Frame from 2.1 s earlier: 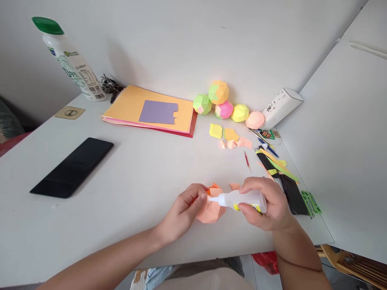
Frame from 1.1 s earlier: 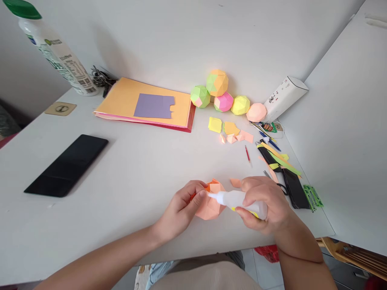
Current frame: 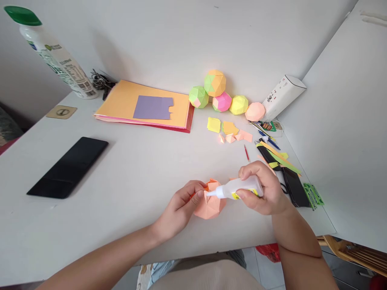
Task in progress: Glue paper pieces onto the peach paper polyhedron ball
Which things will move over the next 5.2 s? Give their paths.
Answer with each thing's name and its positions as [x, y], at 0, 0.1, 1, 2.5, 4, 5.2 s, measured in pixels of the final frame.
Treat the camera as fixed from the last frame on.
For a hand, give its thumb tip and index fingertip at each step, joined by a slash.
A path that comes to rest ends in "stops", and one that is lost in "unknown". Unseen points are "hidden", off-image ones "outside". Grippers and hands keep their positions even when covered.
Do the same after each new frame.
unfinished peach paper polyhedron ball: [209, 201] [209, 201] [211, 206] [214, 209] stops
small white glue bottle: [238, 188] [237, 187] [221, 155] stops
left hand: [206, 188]/[201, 205] [206, 189]/[201, 205] [209, 195]/[207, 211] [212, 223]/[214, 235] [205, 223]/[212, 233] [205, 220]/[212, 231]
right hand: [237, 191]/[244, 182] [238, 188]/[243, 178] [223, 157]/[222, 152] [217, 235]/[221, 232] [215, 231]/[220, 230] [215, 223]/[216, 226]

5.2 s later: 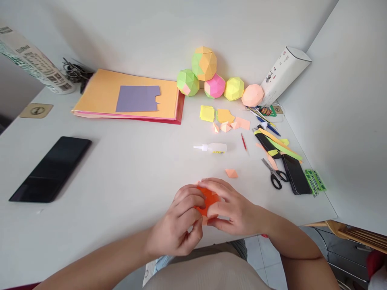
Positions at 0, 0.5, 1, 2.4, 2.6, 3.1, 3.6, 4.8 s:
unfinished peach paper polyhedron ball: [206, 203] [206, 203] [206, 204] [202, 198] stops
left hand: [196, 216]/[203, 228] [197, 217]/[204, 227] [198, 218]/[207, 228] [195, 208]/[198, 217] [192, 209]/[196, 218] [194, 209]/[195, 222] [195, 209]/[199, 218] [192, 214]/[196, 221]

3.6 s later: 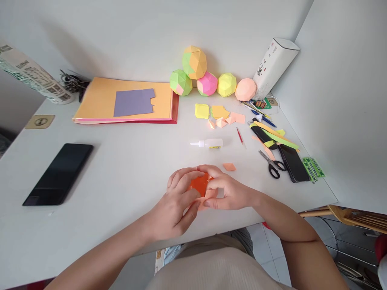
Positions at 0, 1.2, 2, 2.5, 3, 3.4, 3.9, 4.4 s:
unfinished peach paper polyhedron ball: [200, 188] [200, 189] [199, 188] [198, 186] [201, 182] [202, 177] [196, 175] [198, 177]
left hand: [194, 200]/[198, 209] [192, 206]/[195, 212] [193, 205]/[195, 212] [193, 204]/[197, 211] [207, 204]/[195, 164] [205, 193]/[195, 159] [191, 180]/[190, 156] [191, 181]/[192, 155]
right hand: [205, 205]/[207, 205] [203, 208]/[210, 205] [200, 208]/[207, 206] [200, 206]/[204, 208] [205, 186]/[213, 189] [210, 179]/[216, 183] [228, 160]/[230, 160] [226, 162]/[229, 166]

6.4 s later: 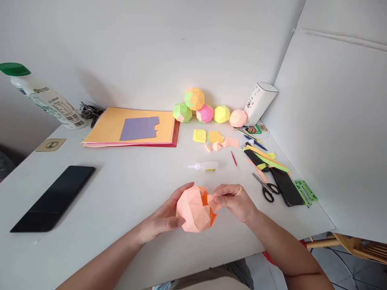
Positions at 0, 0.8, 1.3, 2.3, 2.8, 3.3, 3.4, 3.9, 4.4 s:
small folded peach paper piece: [214, 203] [208, 206] [205, 207] [204, 207] [203, 208] [203, 209] [203, 209] [205, 210] [204, 212]
left hand: [184, 217]/[193, 183] [193, 212]/[191, 185] [195, 210]/[191, 186] [194, 208]/[191, 187] [194, 210]/[192, 188] [195, 211]/[192, 187] [195, 211]/[192, 188] [196, 215]/[193, 188] [195, 218]/[192, 188]
right hand: [215, 200]/[215, 196] [209, 203]/[209, 200] [206, 207]/[207, 204] [206, 208]/[205, 206] [205, 210]/[204, 207] [205, 209]/[205, 207] [205, 209]/[205, 207] [203, 210]/[203, 206] [202, 215]/[202, 209]

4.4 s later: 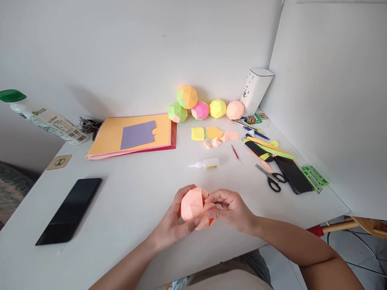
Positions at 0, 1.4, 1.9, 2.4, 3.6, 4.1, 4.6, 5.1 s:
unfinished peach paper polyhedron ball: [197, 208] [203, 209] [204, 210] [204, 210] [191, 232] [190, 240] [198, 215] [199, 216]
left hand: [200, 216]/[195, 187] [204, 225]/[196, 190] [206, 226]/[198, 192] [206, 226]/[199, 192] [189, 217]/[186, 209] unknown
right hand: [206, 213]/[206, 206] [208, 213]/[212, 203] [207, 224]/[211, 203] [206, 228]/[209, 206] [215, 252]/[220, 262] [218, 267]/[224, 272] [210, 241]/[212, 248] [211, 231]/[219, 242]

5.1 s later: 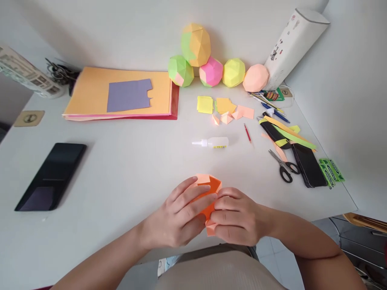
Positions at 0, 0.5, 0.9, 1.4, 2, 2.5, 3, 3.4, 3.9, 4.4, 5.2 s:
unfinished peach paper polyhedron ball: [204, 203] [206, 195] [206, 195] [205, 196] [204, 197] [204, 194] [204, 183] [203, 185] [203, 188] [203, 190] [203, 194]
small folded peach paper piece: hidden hidden hidden hidden hidden hidden hidden [220, 182] [220, 190] [217, 190] [214, 197]
left hand: [199, 211]/[206, 221] [199, 203]/[208, 215] [201, 206]/[206, 220] [200, 206]/[204, 220] [202, 204]/[209, 214] [199, 202]/[202, 211] [204, 200]/[206, 188] [204, 200]/[199, 163] [206, 199]/[202, 165] [204, 197]/[200, 164] [202, 194]/[200, 173]
right hand: [217, 222]/[225, 233] [214, 211]/[221, 220] [216, 206]/[213, 214] [217, 206]/[216, 215] [218, 204]/[219, 217] [215, 208]/[212, 210] [213, 199]/[213, 205] [212, 192]/[214, 191] [212, 194]/[222, 197] [214, 190]/[217, 195] [209, 197]/[213, 205]

